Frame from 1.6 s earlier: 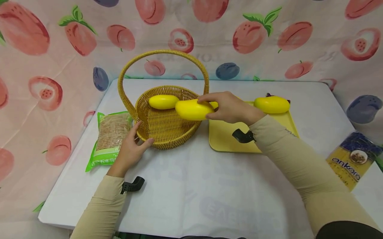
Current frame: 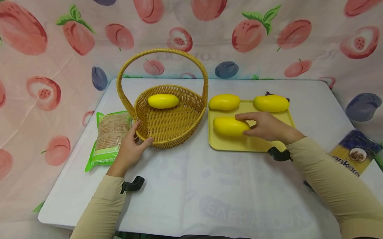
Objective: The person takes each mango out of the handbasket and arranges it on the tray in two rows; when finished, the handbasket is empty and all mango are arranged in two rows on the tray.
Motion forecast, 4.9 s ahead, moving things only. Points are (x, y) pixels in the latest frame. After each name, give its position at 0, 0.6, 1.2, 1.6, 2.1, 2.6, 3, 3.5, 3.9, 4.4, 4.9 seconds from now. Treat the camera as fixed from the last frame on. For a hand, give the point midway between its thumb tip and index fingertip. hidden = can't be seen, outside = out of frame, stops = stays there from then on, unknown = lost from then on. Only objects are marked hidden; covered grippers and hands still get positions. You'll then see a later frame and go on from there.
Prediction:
yellow mango: (231, 126) (229, 135) (227, 138) (226, 139) (226, 139) (222, 140) stops
right hand: (240, 125) (237, 133) (232, 136) (228, 137) (229, 135) (225, 122) (200, 116) (174, 111) (166, 108) (164, 100) (162, 94)

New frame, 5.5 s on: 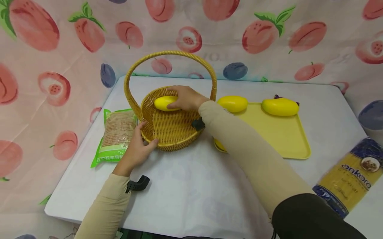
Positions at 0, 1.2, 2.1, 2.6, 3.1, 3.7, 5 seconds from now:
yellow mango: (169, 104) (167, 110) (175, 114) (197, 120) (230, 123) (266, 132) (288, 145)
right hand: (168, 97) (169, 108) (179, 111) (202, 119) (234, 124) (269, 133) (292, 145)

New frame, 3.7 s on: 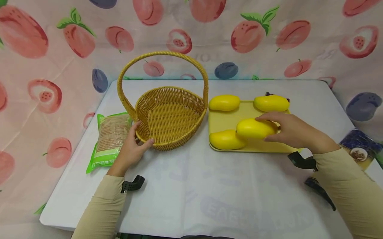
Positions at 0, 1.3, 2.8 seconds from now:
yellow mango: (257, 129) (279, 141) (280, 141)
right hand: (260, 130) (283, 141) (283, 141)

